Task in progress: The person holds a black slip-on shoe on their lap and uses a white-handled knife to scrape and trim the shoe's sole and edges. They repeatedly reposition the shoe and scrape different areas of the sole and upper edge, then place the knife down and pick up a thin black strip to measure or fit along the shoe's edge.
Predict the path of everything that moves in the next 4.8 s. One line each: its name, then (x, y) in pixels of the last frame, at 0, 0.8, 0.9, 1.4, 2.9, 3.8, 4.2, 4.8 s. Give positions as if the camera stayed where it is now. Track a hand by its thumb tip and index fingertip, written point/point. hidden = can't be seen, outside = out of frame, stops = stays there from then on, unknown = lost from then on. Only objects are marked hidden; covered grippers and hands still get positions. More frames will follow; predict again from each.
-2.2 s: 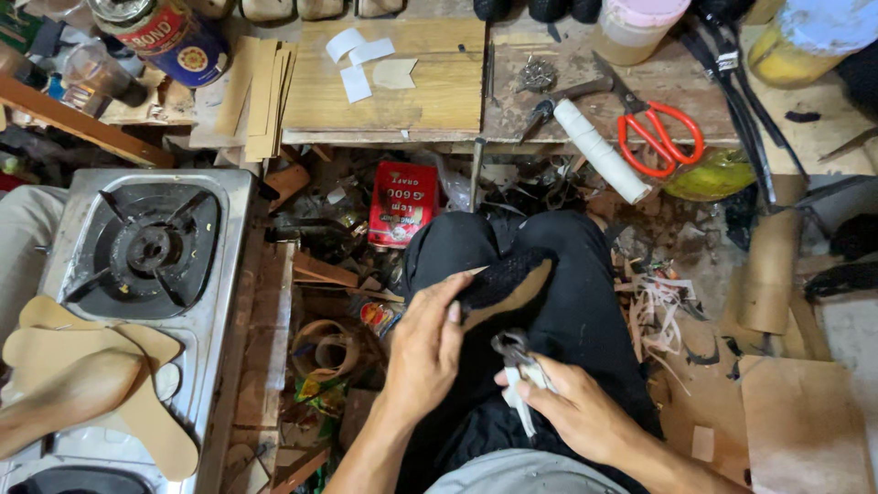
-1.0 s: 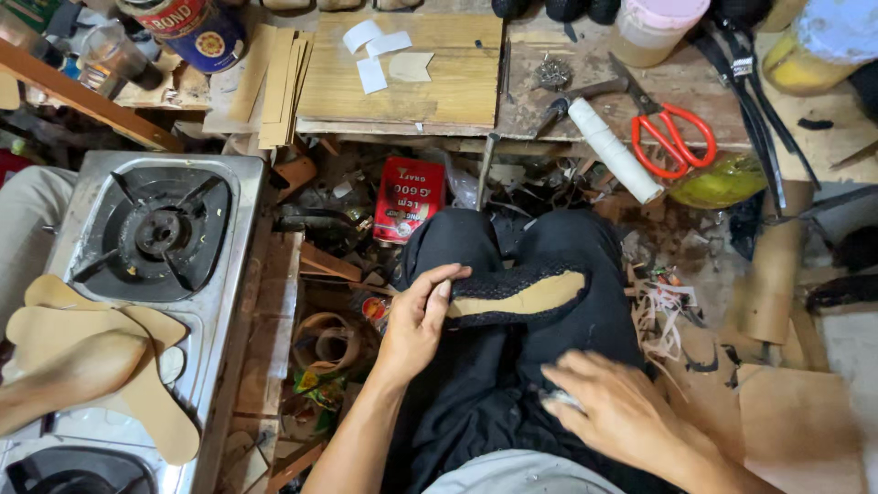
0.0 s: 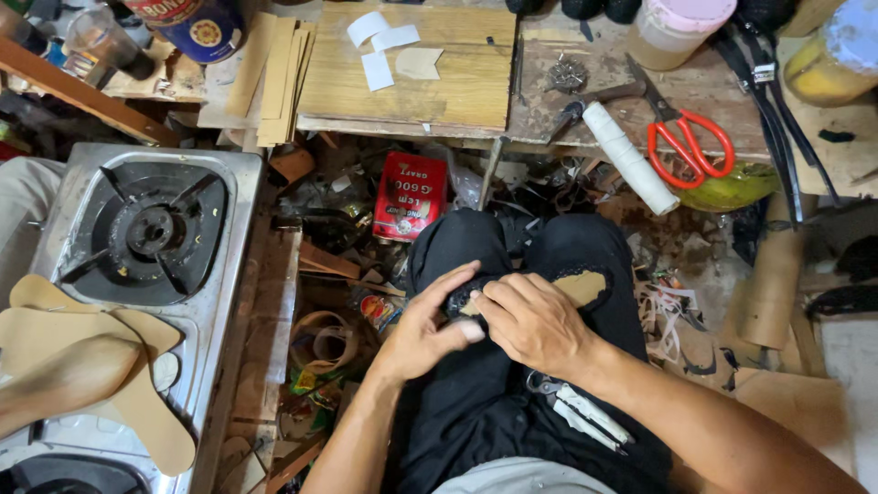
hammer with white-wrapped handle: (617, 144) (612, 135) (620, 149) (594, 342) (590, 382) (601, 367) (588, 354) (553, 342)
left hand: (474, 325)/(473, 271) (485, 318)/(482, 272) (484, 316)/(481, 274) (485, 316)/(483, 263) stops
right hand: (488, 320)/(478, 299) (607, 159)/(619, 116) (612, 170)/(627, 131) (599, 365)/(606, 327) (562, 372)/(557, 331) (565, 353)/(564, 340) (571, 378)/(571, 341) (536, 351)/(538, 335)

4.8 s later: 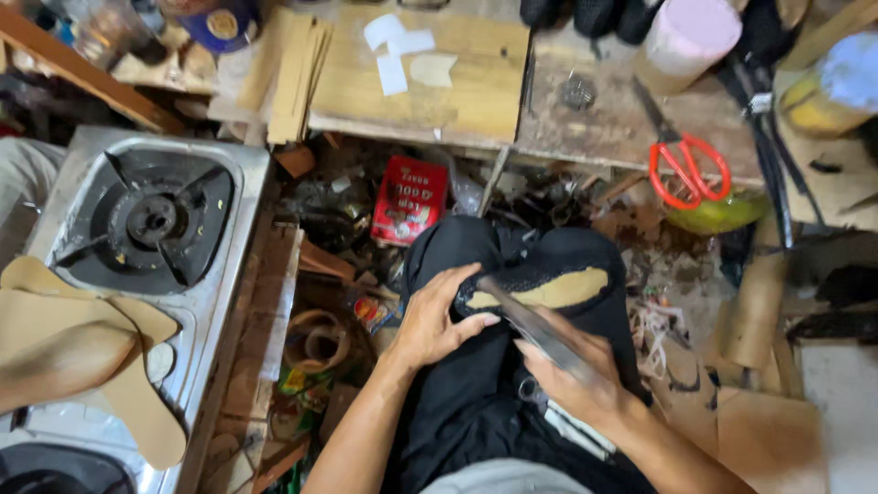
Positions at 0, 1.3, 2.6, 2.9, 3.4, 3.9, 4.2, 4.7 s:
black slip-on shoe on a wooden last: (536, 290) (533, 289) (531, 282) (535, 289) (556, 302) (539, 290) (519, 306) (535, 321)
pincers with white-wrapped handles: (565, 419) (565, 419) (565, 419) (554, 423) (568, 399) (606, 373) (591, 395) (757, 170)
hammer with white-wrapped handle: (551, 351) (558, 313) (648, 173) stops
left hand: (490, 319)/(475, 263) (492, 317)/(472, 263) (482, 296)/(466, 260) (495, 324)/(471, 263) (507, 344)/(510, 282) (522, 339)/(530, 275) (509, 313)/(517, 284) (519, 363)/(528, 294)
right hand: (535, 359)/(537, 344) (543, 326)/(551, 303) (633, 263)/(638, 259) (551, 452)/(543, 392) (572, 420)/(553, 386) (593, 387)/(585, 382) (585, 400)/(577, 398) (730, 163)/(760, 138)

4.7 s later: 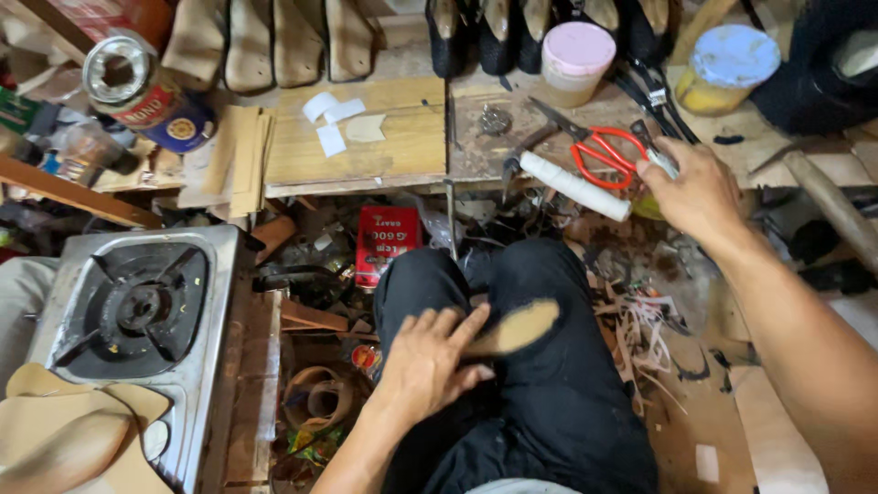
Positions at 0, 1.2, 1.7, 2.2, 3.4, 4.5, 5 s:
black slip-on shoe on a wooden last: (497, 333) (570, 363) (587, 350) stops
pincers with white-wrapped handles: (658, 158) (624, 148) stops
thin black strap with buckle: hidden (668, 127) (694, 140) (767, 143) (592, 308) (575, 382) (577, 392)
left hand: (487, 377)/(482, 310) (559, 417)/(547, 364) (629, 244)/(620, 192) (677, 161)/(663, 137) (563, 305)/(571, 312) (525, 367)/(537, 384) (512, 368)/(524, 379)
right hand: (632, 157)/(654, 130) (658, 131)/(665, 124) (683, 97)/(672, 106) (760, 127)/(750, 131) (625, 306)/(616, 296) (624, 403)/(617, 393) (632, 427)/(620, 425)

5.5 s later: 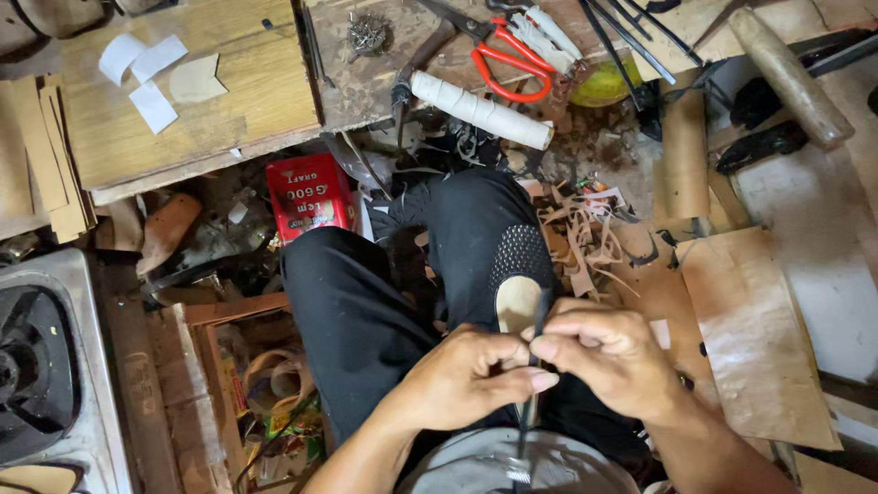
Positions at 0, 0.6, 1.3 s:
thin black strap with buckle: (530, 384) (529, 309) (531, 336)
left hand: (529, 386)/(517, 383) (361, 375)/(443, 293) (465, 329)/(481, 341)
right hand: (554, 343)/(543, 335) (612, 312)/(607, 302) (598, 332)/(594, 330)

